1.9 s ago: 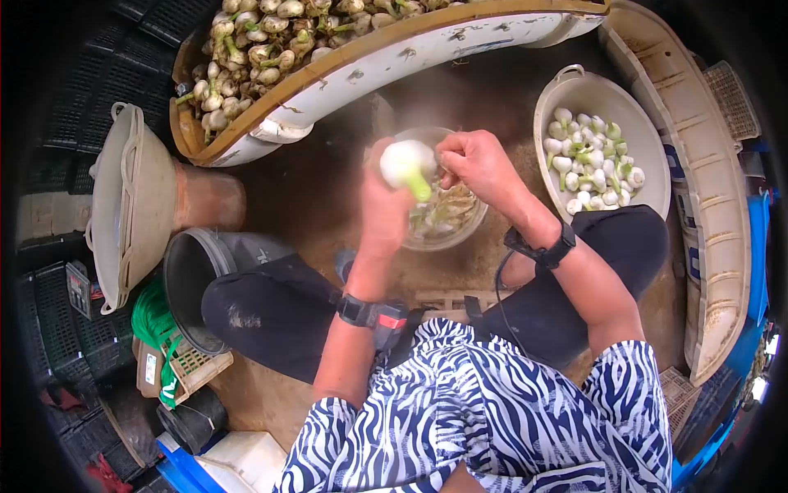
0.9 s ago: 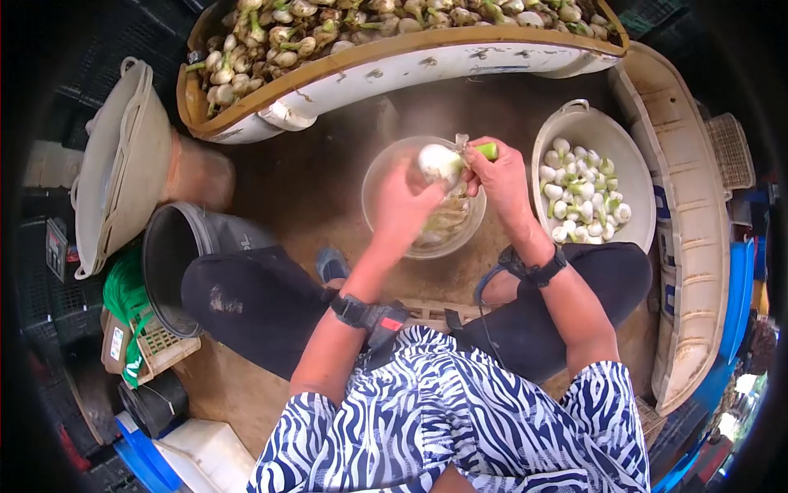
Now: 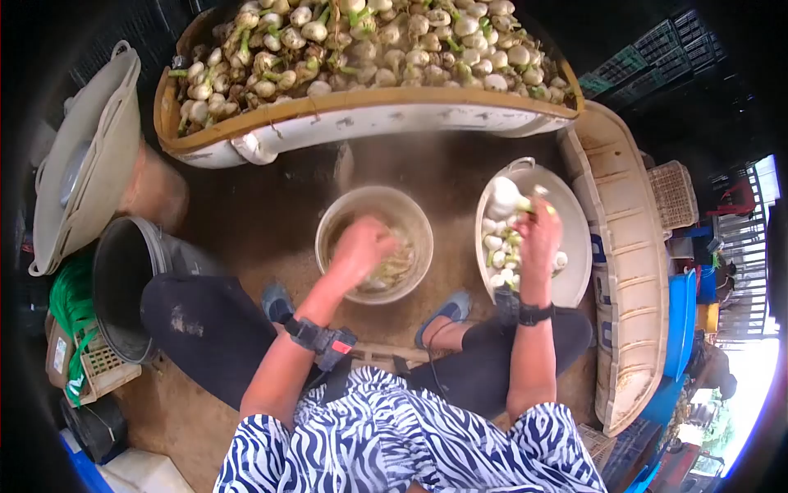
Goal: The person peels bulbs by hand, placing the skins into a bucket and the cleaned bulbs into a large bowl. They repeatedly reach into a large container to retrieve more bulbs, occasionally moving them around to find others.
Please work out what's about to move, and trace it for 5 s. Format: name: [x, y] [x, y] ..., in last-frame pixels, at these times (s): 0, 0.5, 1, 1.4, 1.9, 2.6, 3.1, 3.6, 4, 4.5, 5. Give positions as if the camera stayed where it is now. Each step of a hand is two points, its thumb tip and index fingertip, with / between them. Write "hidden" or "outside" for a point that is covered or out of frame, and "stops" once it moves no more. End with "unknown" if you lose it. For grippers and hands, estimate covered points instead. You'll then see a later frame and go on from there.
white bulb with green stem: hidden hidden [333, 53] [360, 190] [374, 217] [338, 235] [355, 242] [370, 239] [371, 244] [375, 247] [494, 210]
left hand: [395, 242]/[387, 235] [373, 234]/[379, 223] [322, 159]/[333, 152] [351, 195]/[360, 180] [381, 224]/[372, 202] [317, 237]/[340, 217] [360, 240]/[366, 223] [381, 243]/[377, 222] [384, 260]/[380, 235] [382, 257]/[386, 230] [475, 227]/[469, 196]
right hand: [536, 199]/[529, 200] [398, 56]/[403, 66] [359, 62]/[357, 65] [390, 192]/[386, 176] [400, 219]/[395, 210] [421, 209]/[415, 206] [378, 239]/[373, 232] [388, 235]/[387, 236] [393, 230]/[395, 234] [399, 210]/[399, 217] [401, 266]/[396, 247]

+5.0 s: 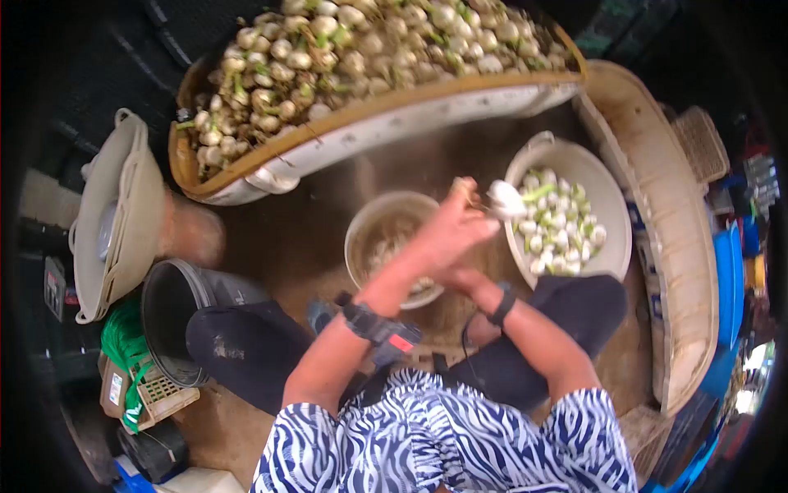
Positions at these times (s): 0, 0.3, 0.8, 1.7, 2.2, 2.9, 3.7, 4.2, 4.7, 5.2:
white bulb with green stem: hidden hidden hidden [308, 115] [324, 165] [376, 232] [369, 261] [380, 260] [384, 250] [381, 252]
left hand: [487, 220]/[478, 189] [402, 216]/[406, 211] [380, 237]/[377, 224] [347, 202]/[350, 196] [334, 186]/[300, 150] [385, 236]/[371, 221] [366, 256]/[374, 237] [378, 255]/[393, 238] [394, 260]/[389, 231] [383, 244]/[384, 228]
right hand: [430, 267]/[422, 249] [441, 156]/[447, 167] [342, 73]/[345, 65] [323, 129]/[313, 127] [324, 140]/[328, 153] [401, 225]/[402, 227] [393, 248]/[382, 239] [397, 250]/[390, 247] [403, 245]/[405, 247] [401, 249]/[411, 262]

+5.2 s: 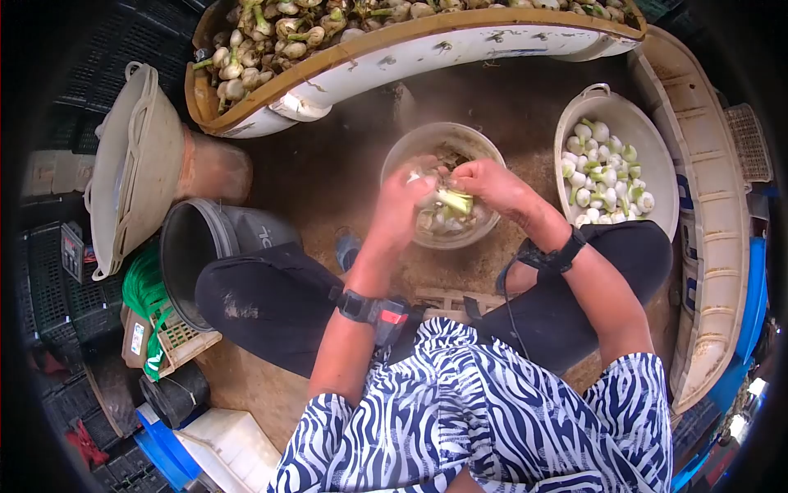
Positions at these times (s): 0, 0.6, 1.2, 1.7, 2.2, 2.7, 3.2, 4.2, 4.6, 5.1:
white bulb with green stem: [427, 187] [438, 193] [414, 171] [454, 162] [512, 182] [528, 169] hidden hidden hidden hidden
white bulb with green stem: hidden hidden hidden hidden hidden hidden hidden [408, 116] [422, 149] [415, 156]
left hand: [431, 178]/[432, 160] [441, 191]/[441, 154] [415, 180]/[412, 131] [447, 147]/[451, 126] [489, 173]/[484, 190] [496, 181]/[498, 174] [455, 166]/[458, 143] [397, 122]/[404, 105] [430, 152]/[418, 129] [420, 161]/[405, 138]
right hand: [450, 186]/[460, 201] [469, 155]/[467, 167] [454, 178]/[455, 187] [473, 186]/[464, 161] [552, 200]/[535, 184] [575, 183]/[559, 166] outside [444, 130]/[429, 98] [455, 144]/[456, 146] [452, 153]/[445, 149]

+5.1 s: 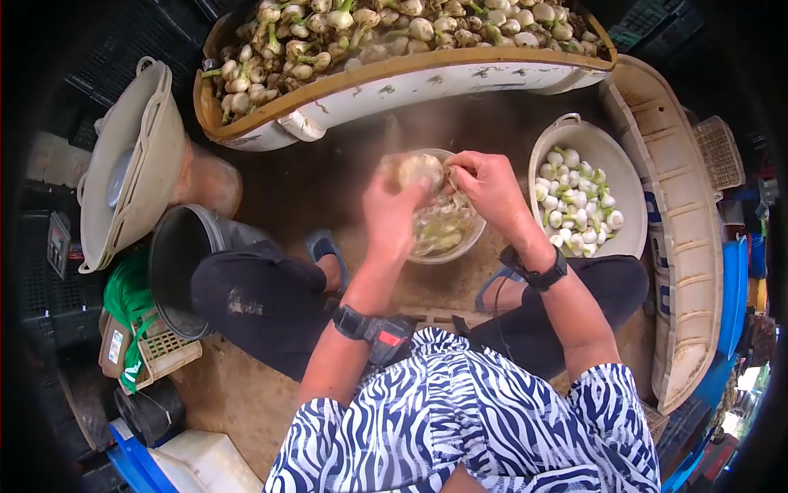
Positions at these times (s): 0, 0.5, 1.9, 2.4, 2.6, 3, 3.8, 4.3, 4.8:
white bulb with green stem: [420, 174] [416, 180] [419, 200] [423, 203] [407, 189] [532, 165] hidden hidden hidden
white bulb with green stem: hidden hidden hidden hidden hidden hidden outside [421, 140] [416, 199]
left hand: [425, 177]/[411, 158] [420, 186]/[409, 163] [424, 204]/[425, 183] [422, 205]/[429, 184] [410, 192]/[408, 174] [425, 193]/[430, 205] [415, 202]/[415, 187] [404, 137]/[416, 127] [405, 179]/[417, 193]
right hand: [453, 172]/[446, 168] [464, 163]/[461, 162] [439, 193]/[439, 193] [475, 155]/[472, 153] [450, 196]/[444, 170] [545, 162]/[552, 162] outside [423, 136]/[422, 118] [442, 198]/[443, 193]

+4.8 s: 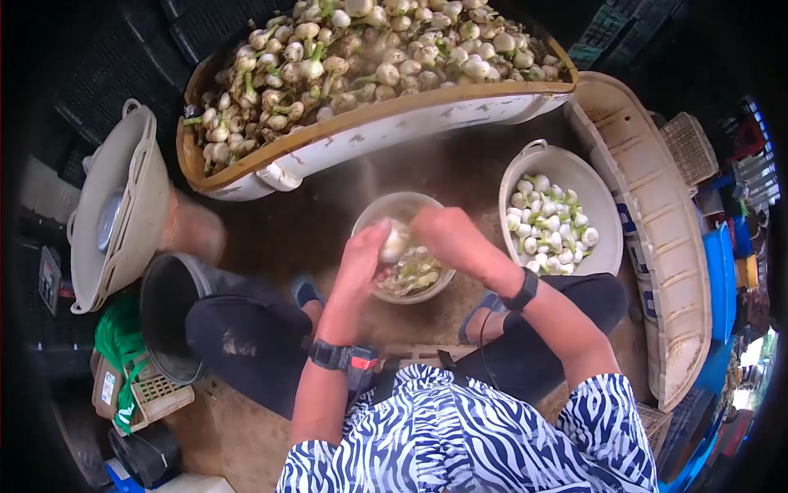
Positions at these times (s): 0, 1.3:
left hand: [381, 222]/[394, 235] [413, 247]/[410, 231]

